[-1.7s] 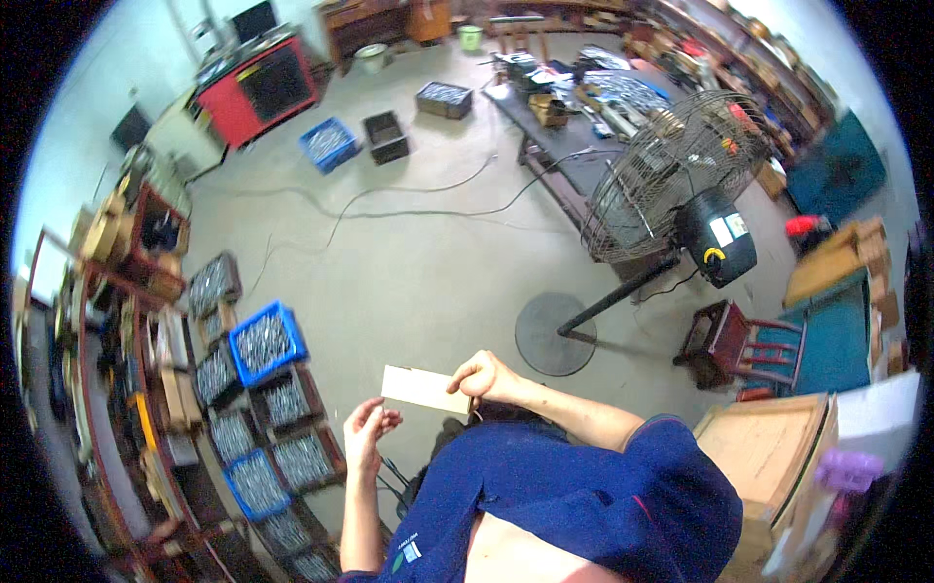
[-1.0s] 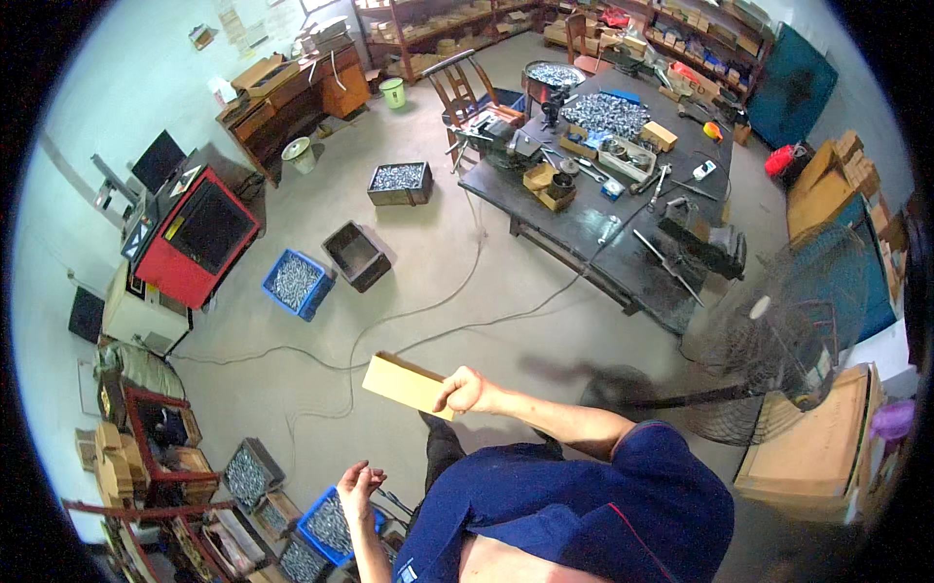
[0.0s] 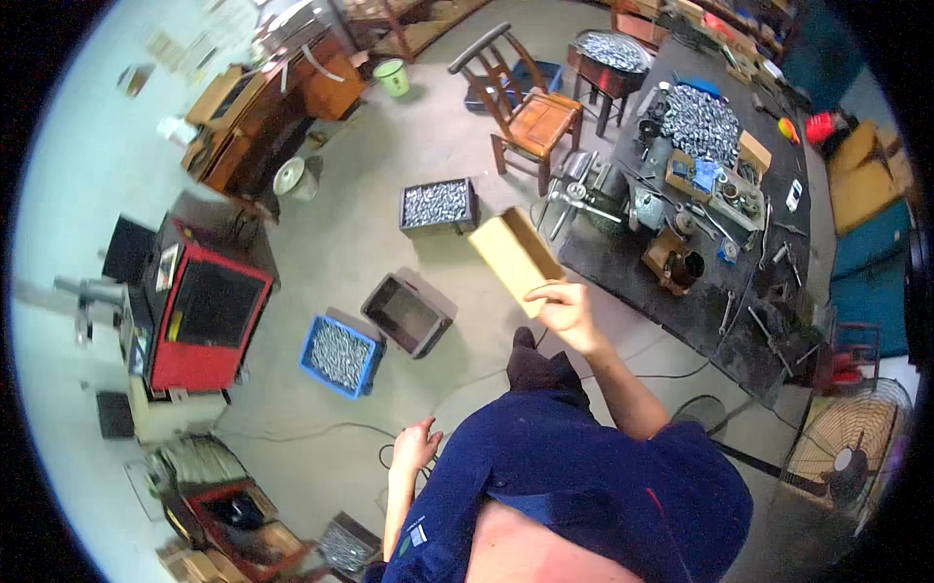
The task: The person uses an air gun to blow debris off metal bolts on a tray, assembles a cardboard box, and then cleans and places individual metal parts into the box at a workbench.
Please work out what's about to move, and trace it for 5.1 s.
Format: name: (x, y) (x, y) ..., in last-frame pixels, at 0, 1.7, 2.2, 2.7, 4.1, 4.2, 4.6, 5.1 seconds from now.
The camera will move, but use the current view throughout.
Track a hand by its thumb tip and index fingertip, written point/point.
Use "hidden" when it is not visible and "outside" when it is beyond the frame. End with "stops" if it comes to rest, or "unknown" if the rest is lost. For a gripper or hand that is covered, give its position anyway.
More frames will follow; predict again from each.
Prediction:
open cardboard box: (517, 261) (600, 102) (652, 86) (702, 81) (696, 112) stops
silver open-end wrench: hidden (694, 205) (694, 205) (694, 205) (694, 205) (694, 205) (694, 205) (639, 207)
right hand: (549, 309)/(532, 301) (601, 131)/(602, 122) (641, 108)/(642, 103) (679, 91)/(684, 90) (694, 121)/(700, 122) (685, 122)/(691, 125) (613, 172)/(617, 178) (625, 186)/(624, 200)

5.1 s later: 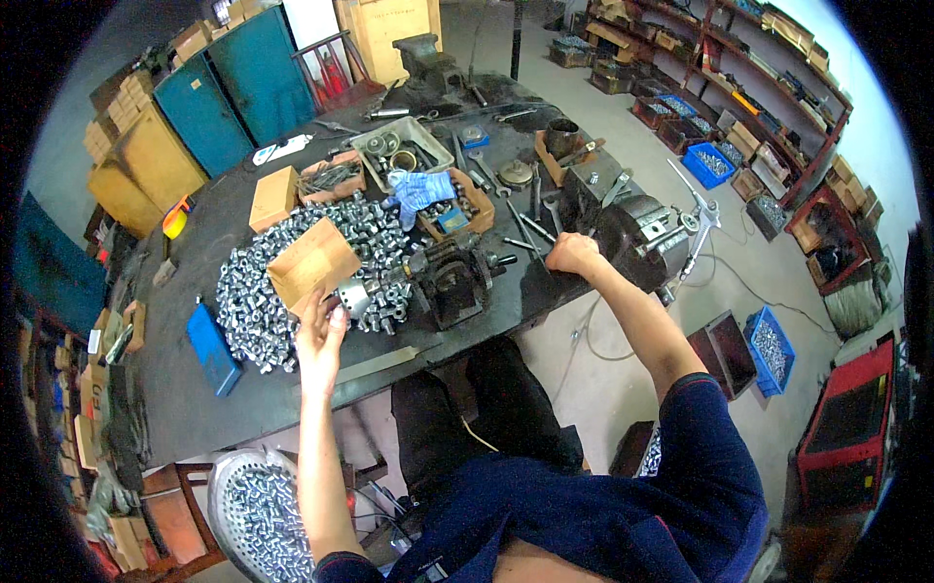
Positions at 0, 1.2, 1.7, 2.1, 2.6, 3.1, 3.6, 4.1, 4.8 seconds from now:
silver open-end wrench: (558, 227) (540, 231) (536, 200) (445, 214) (386, 227) (369, 245) (379, 265) (542, 282) (523, 239)
left hand: (340, 312)/(324, 290) (356, 287)/(356, 274) (355, 276)/(367, 274) (361, 272)/(368, 269) (371, 273)/(372, 269) (371, 274)/(370, 271) (365, 272)/(367, 272) (363, 283)/(364, 270) (357, 294)/(359, 280)
right hand: (557, 259)/(565, 251) (534, 243)/(526, 249) (534, 225)/(528, 223) (444, 193)/(411, 173) (370, 217)/(346, 203) (361, 249)/(334, 227) (363, 323)/(349, 307) (515, 270)/(506, 258) (506, 234)/(495, 234)

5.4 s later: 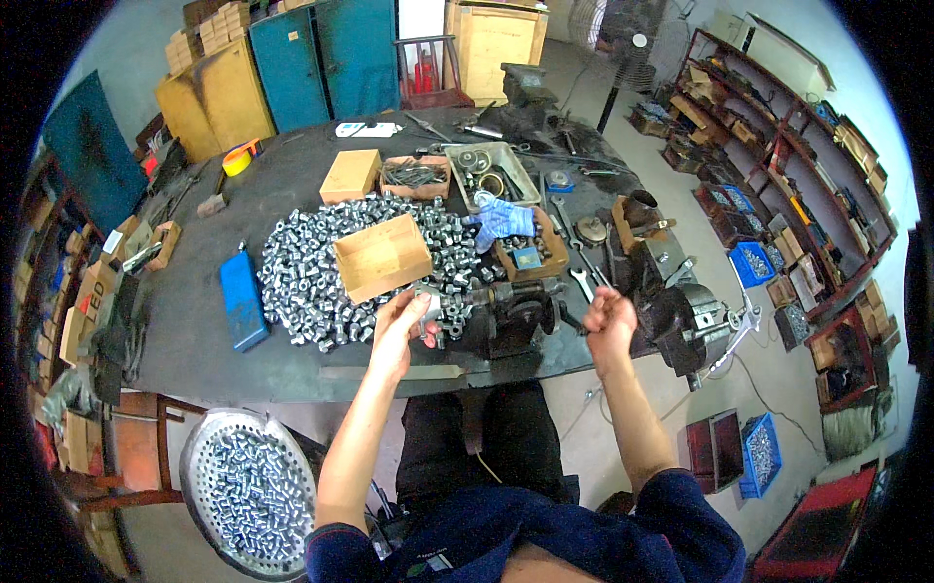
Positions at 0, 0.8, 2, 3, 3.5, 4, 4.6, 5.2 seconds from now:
round silver metal die: (428, 306) (413, 245) (455, 200) stops
round silver metal die: hidden hidden hidden (489, 190) (388, 317) (426, 306) (426, 299) (432, 299)
black crank handle: (585, 329) (585, 338) (571, 341) (571, 341) (571, 341) (571, 341) (583, 340) (573, 270)
left hand: (423, 297)/(430, 297) (430, 245)/(424, 242) (450, 219)/(448, 200) (472, 228)/(452, 175) (382, 295)/(395, 296) (431, 286)/(434, 295) (435, 284)/(434, 290) (441, 294)/(441, 284)
right hand: (613, 292)/(601, 289) (592, 309)/(583, 307) (475, 179)/(464, 164) (523, 168)/(493, 170) (544, 333)/(513, 291) (608, 316)/(599, 302) (599, 313)/(586, 301) (592, 232)/(579, 228)

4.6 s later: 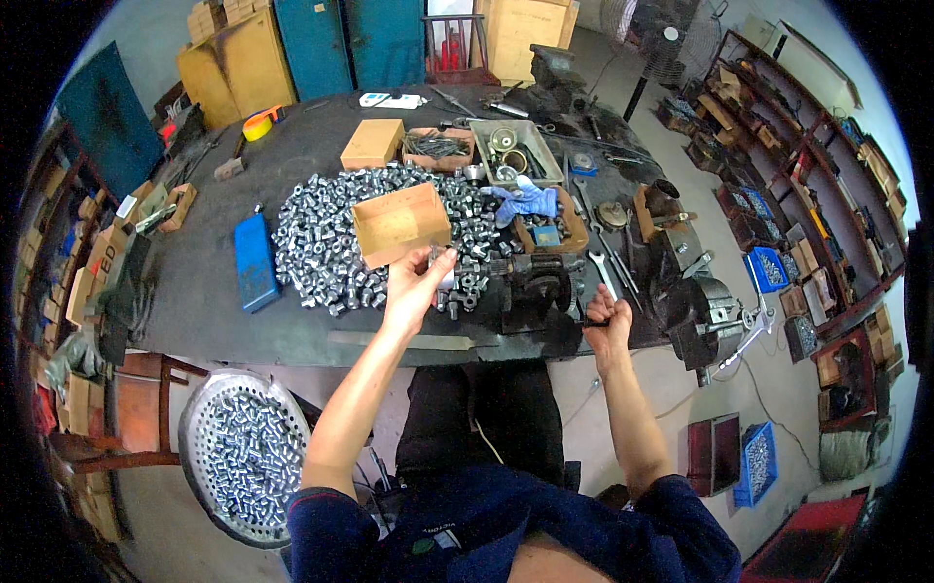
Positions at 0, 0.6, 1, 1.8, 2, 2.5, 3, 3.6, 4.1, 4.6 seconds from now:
silver open-end wrench: (607, 278) (607, 278) (607, 278) (608, 308) (610, 343) (675, 319) (523, 234) (492, 250) (492, 230) (628, 207)
round silver metal die: (442, 268) (448, 268) (455, 269) (455, 269) (453, 270) (442, 269) (457, 273) (458, 272) (464, 260) (457, 265)
black crank handle: (595, 324) (591, 252) (597, 319) stops
left hand: (453, 254)/(450, 259) (458, 263)/(458, 254) (458, 262)/(460, 254) (444, 268)/(442, 258) (436, 276)/(439, 267) (416, 266)/(422, 261) (469, 239)/(474, 261) (476, 246)/(471, 270) (484, 258)/(483, 260) (473, 257)/(473, 256)
right hand: (613, 299)/(601, 286) (612, 216)/(599, 211) (620, 289)/(610, 286) (608, 344)/(617, 337) (610, 371)/(613, 375) (687, 326)/(666, 313) (518, 251)/(503, 205) (488, 263)/(479, 225) (478, 186)/(464, 189) (611, 227)/(614, 222)

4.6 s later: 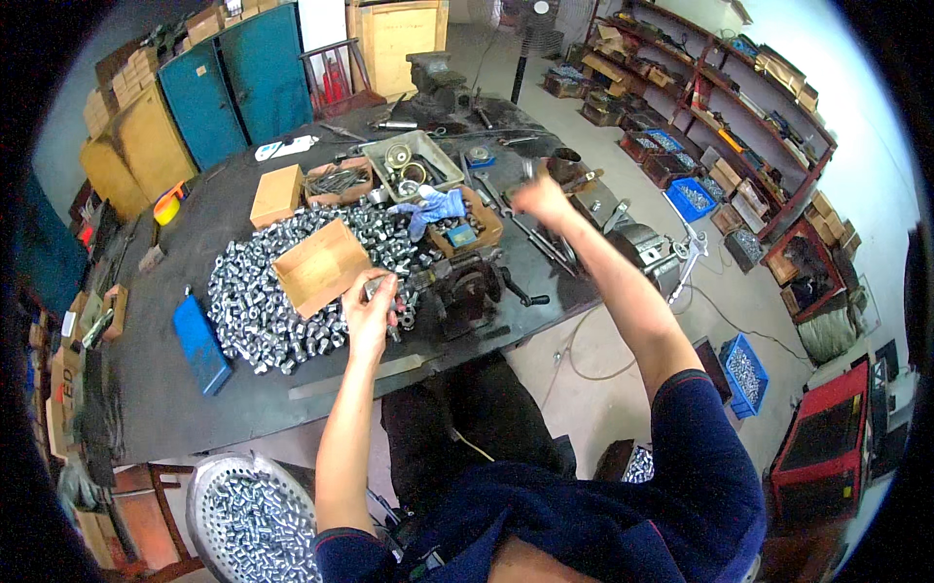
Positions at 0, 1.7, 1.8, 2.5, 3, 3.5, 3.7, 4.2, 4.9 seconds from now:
silver open-end wrench: (528, 184) (532, 259) stops
black crank handle: (537, 300) (537, 300) (537, 300) (540, 286) (542, 286) (524, 284) (538, 290) (508, 245) (509, 255)
silver air blow gun: (690, 251) (435, 364) (353, 412) (373, 410) (371, 397) (368, 401) (366, 400) (363, 403) (352, 411)
left hand: (392, 278)/(393, 277) (464, 399)/(423, 351) (395, 402)/(382, 382) (403, 422)/(391, 411) (400, 408)/(392, 398) (397, 415)/(389, 394) (396, 413)/(388, 393) (395, 413)/(389, 395) (390, 419)/(382, 401)
right hand: (518, 208)/(520, 201) (475, 439)/(456, 416) (433, 476)/(405, 454) (552, 256)/(542, 255) (554, 252)/(545, 252) (524, 248)/(514, 248) (551, 252)/(541, 254) (514, 223)/(504, 223) (514, 239)/(508, 237)

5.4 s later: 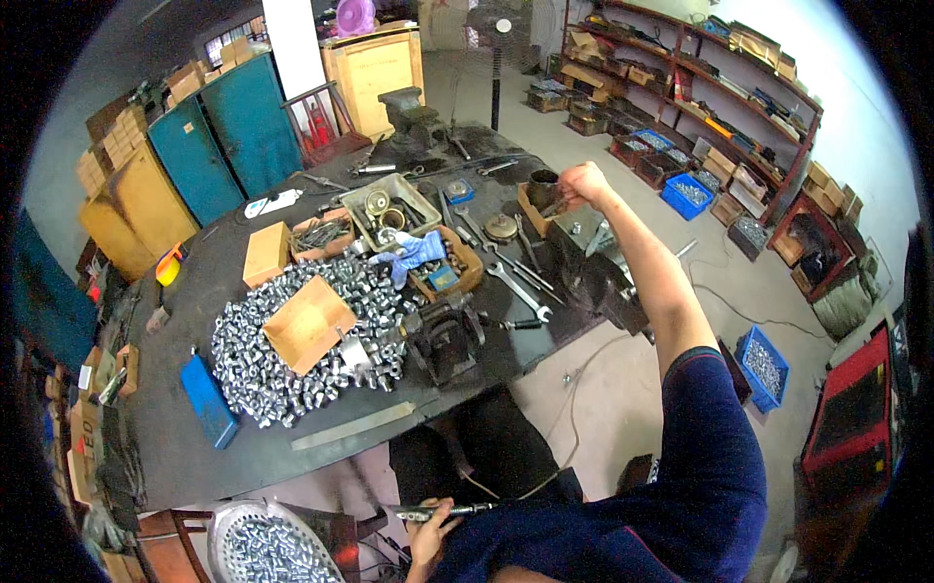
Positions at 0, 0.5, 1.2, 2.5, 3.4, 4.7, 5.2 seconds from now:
black crank handle: (527, 324) (527, 324) (527, 324) (539, 320) (515, 319) (521, 326) (505, 282)
silver air blow gun: (433, 512) (434, 482) (432, 481) (408, 483) stops
small dark-handled brush: (556, 207) (548, 222) (546, 220) (337, 400) (338, 390) stops
left hand: (438, 507)/(435, 503) (453, 500)/(454, 504) (446, 505)/(446, 501) (324, 439)/(319, 430) (325, 418)/(320, 407) stops
right hand: (555, 184)/(553, 187) (546, 209)/(550, 211) (557, 183)/(556, 190) (557, 324)/(539, 306) (516, 289)/(505, 290) (520, 290)/(509, 291) (522, 252)/(505, 252)

